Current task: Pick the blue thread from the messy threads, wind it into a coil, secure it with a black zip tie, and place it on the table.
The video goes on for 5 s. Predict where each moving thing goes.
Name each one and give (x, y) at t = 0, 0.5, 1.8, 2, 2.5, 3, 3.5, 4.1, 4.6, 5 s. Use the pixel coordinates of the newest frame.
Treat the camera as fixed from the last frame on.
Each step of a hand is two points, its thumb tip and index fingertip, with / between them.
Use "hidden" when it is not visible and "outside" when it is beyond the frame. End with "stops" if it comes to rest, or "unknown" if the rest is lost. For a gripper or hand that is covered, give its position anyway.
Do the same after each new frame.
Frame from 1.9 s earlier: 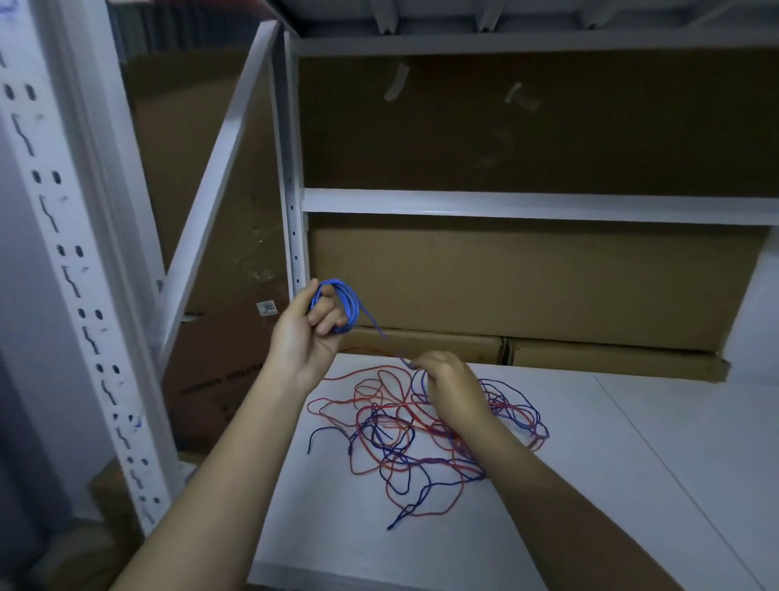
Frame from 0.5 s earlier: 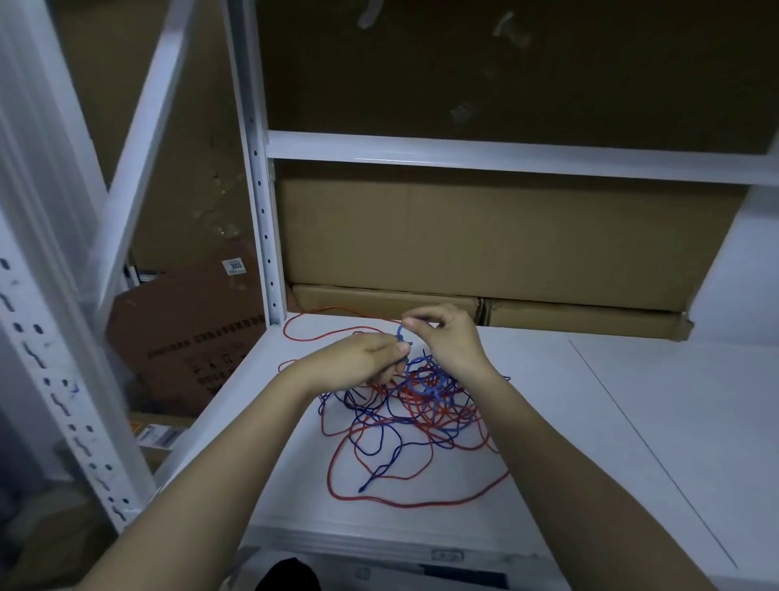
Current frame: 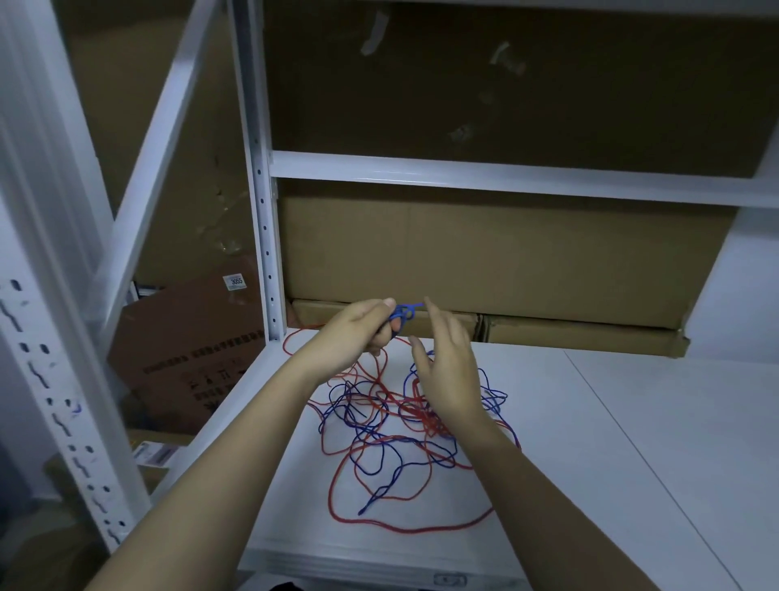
blue thread coil: (402, 314) (376, 211) (349, 284) (330, 331) (370, 437) (353, 330) (379, 228) (389, 247) (381, 227) (371, 228)
tangle of red and navy threads: (402, 420) (398, 384) (406, 414) (406, 414) (406, 414) (406, 414) (408, 364) (421, 371) (415, 376) (406, 370)
left hand: (391, 298)/(395, 328) (360, 194)/(374, 223) (332, 253)/(361, 272) (313, 303)/(351, 318) (375, 412)/(378, 449) (339, 302)/(344, 333) (364, 194)/(382, 226) (384, 221)/(401, 250) (373, 200)/(391, 222) (361, 204)/(378, 228)
right hand: (414, 334)/(428, 294) (385, 226)/(381, 236) (358, 303)/(376, 360) (345, 416)/(351, 431) (407, 398)/(401, 405) (424, 345)/(419, 336) (448, 210)/(445, 215) (462, 211)/(459, 215) (444, 200)/(440, 204) (466, 180)/(451, 174)

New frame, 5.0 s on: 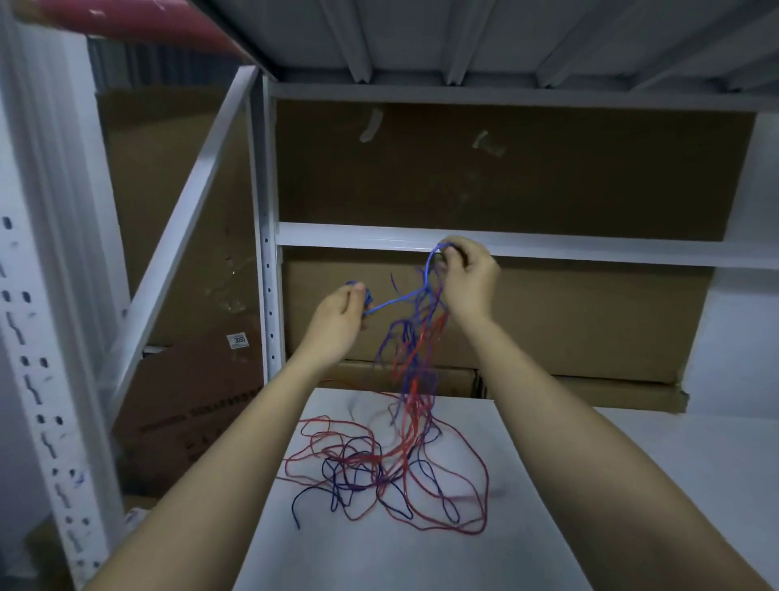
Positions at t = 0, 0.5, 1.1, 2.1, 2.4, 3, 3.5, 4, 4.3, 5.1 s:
blue thread coil: (365, 299) (357, 313) (360, 350) (378, 296) (366, 309) (352, 369) (317, 389) (332, 416) (340, 452) (357, 392)
tangle of red and navy threads: (396, 439) (394, 464) (395, 486) (406, 442) (397, 459) (377, 470) stops
left hand: (356, 279)/(371, 300) (350, 293)/(365, 317) (350, 333)/(370, 357) (366, 276)/(385, 299) (356, 291)/(375, 312) (345, 347)/(369, 369) (299, 369)/(332, 385) (332, 408)/(350, 424) (338, 434)/(333, 464) (338, 369)/(373, 375)
right hand: (451, 255)/(437, 250) (418, 316)/(414, 319) (399, 405)/(405, 393) (442, 265)/(427, 273) (417, 349)/(419, 361) (422, 374)/(402, 385) (339, 406)/(343, 426) (350, 477)/(353, 490) (386, 434)/(383, 438) (392, 436)/(386, 426)

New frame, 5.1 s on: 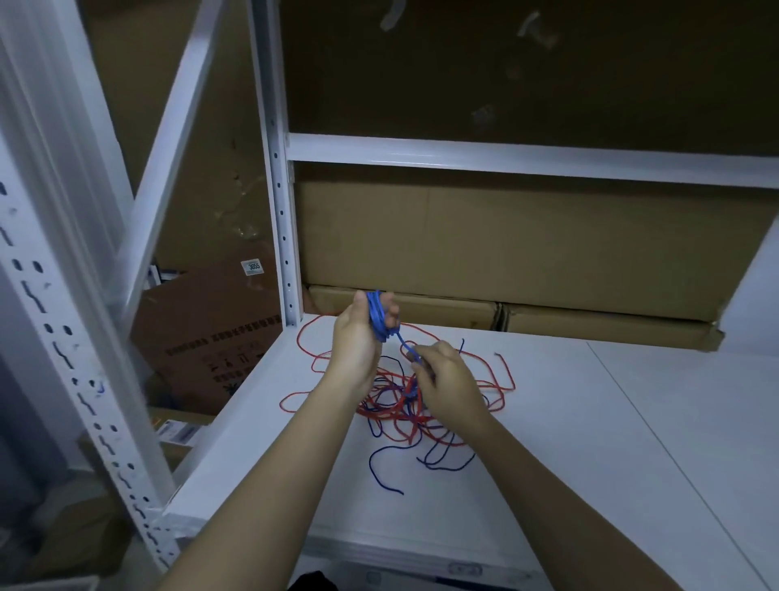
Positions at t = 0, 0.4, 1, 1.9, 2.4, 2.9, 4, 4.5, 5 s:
blue thread coil: (379, 316) (402, 334) (386, 408) (359, 375) (366, 363) (379, 320) (368, 316) (344, 347) (359, 350)
tangle of red and navy threads: (404, 400) (418, 383) (411, 397) (398, 393) (398, 385) (407, 383) (425, 386) (409, 383) (412, 394)
left hand: (359, 290)/(397, 297) (405, 326)/(412, 341) (381, 388)/(373, 396) (352, 352)/(369, 369) (352, 343)/(372, 363) (365, 300)/(384, 318) (353, 300)/(379, 313) (330, 340)/(355, 347) (345, 346)/(365, 355)
right hand: (414, 361)/(408, 352) (402, 412)/(393, 387) (393, 438)/(414, 434) (384, 411)/(389, 398) (401, 383)/(410, 352) (454, 335)/(450, 334) (455, 341)/(450, 351) (482, 380)/(468, 364) (480, 392)/(484, 361)

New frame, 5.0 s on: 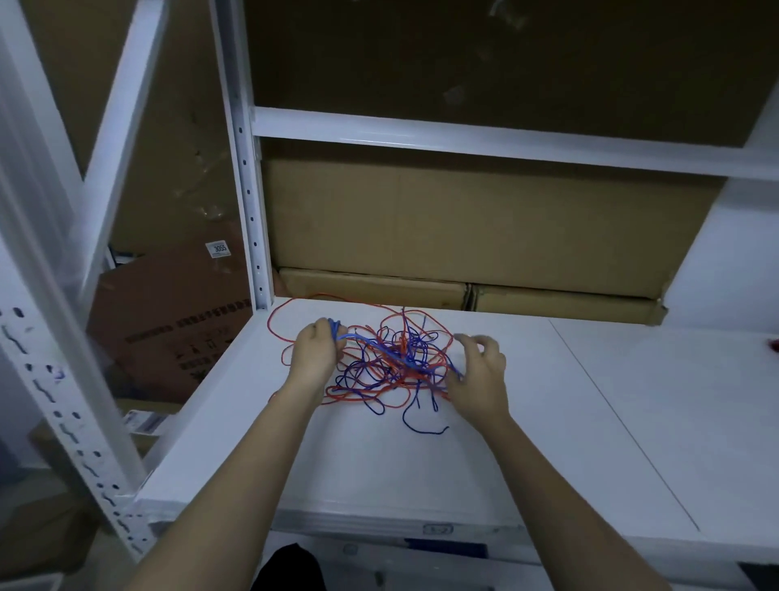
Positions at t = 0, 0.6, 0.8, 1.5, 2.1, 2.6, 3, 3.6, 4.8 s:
blue thread coil: (335, 330) (381, 354) (382, 323) (387, 347) (382, 354) (382, 279) (387, 252) (357, 130) (334, 243)
tangle of red and navy threads: (392, 362) (392, 362) (392, 362) (409, 357) (418, 362) (407, 350) (403, 342) (414, 288) (406, 343)
left hand: (321, 326)/(341, 334) (374, 319)/(399, 352) (363, 298)/(394, 301) (401, 353)/(393, 355) (408, 362)/(383, 364) (402, 279)/(381, 297) (402, 249)/(397, 264) (371, 126)/(353, 141) (343, 240)/(327, 250)
right hand: (452, 368)/(456, 338) (399, 319)/(387, 319) (381, 357)/(391, 355) (417, 364)/(417, 362) (425, 354)/(426, 355) (459, 264)/(454, 269) (420, 279)/(456, 259) (499, 130)/(481, 127) (447, 270)/(441, 262)

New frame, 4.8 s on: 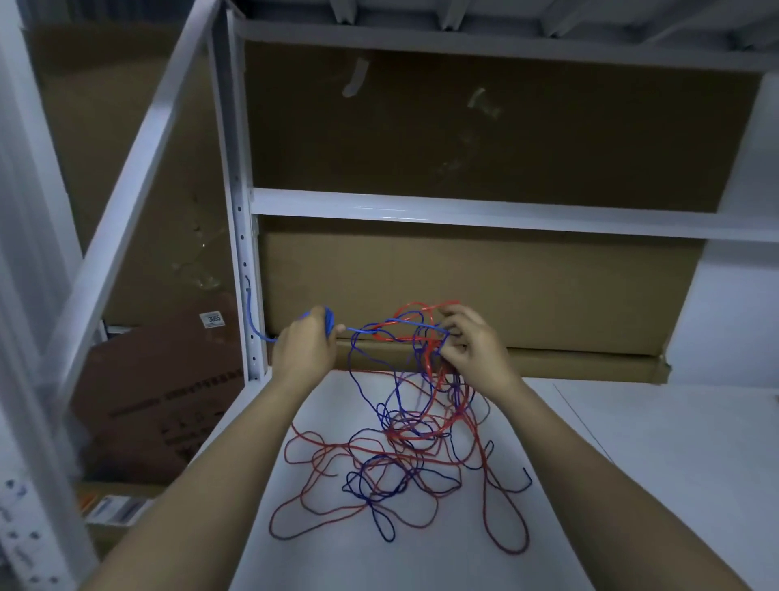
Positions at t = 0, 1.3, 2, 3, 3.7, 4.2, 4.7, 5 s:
blue thread coil: (327, 322) (336, 317) (333, 317) (304, 286) (342, 397) (336, 448) (361, 553) (363, 547)
tangle of red and navy threads: (404, 429) (400, 438) (400, 446) (417, 476) stops
left hand: (337, 318)/(321, 329) (348, 318)/(343, 330) (351, 312)/(336, 329) (317, 272)/(316, 296) (327, 381)/(338, 386) (351, 452)/(363, 455) (361, 479)/(383, 565) (346, 471)/(357, 544)
right hand: (443, 344)/(437, 337) (438, 280)/(431, 296) (443, 365)/(435, 363) (396, 261)/(383, 252) (397, 341)/(393, 334) (390, 533)/(377, 517) (370, 517)/(356, 484) (373, 511)/(359, 517)

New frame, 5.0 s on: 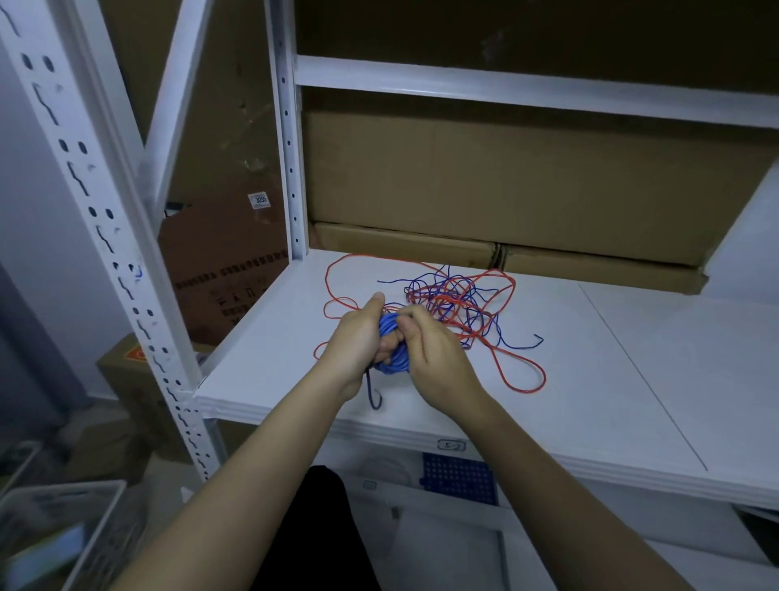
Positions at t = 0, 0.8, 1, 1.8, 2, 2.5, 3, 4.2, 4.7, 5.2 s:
blue thread coil: (392, 342) (405, 329) (390, 315) (401, 356) (409, 364) (410, 364) (557, 342) outside outside outside
left hand: (382, 291)/(388, 334) (398, 292)/(393, 317) (374, 283)/(379, 306) (413, 328)/(399, 345) (413, 326)/(407, 347) (419, 324)/(428, 348) (554, 324)/(552, 334) outside outside outside
right hand: (402, 318)/(390, 326) (451, 301)/(410, 307) (373, 362)/(369, 355) (417, 326)/(431, 319) (422, 336)/(430, 314) (425, 348)/(442, 295) (579, 331)/(556, 331) outside outside outside

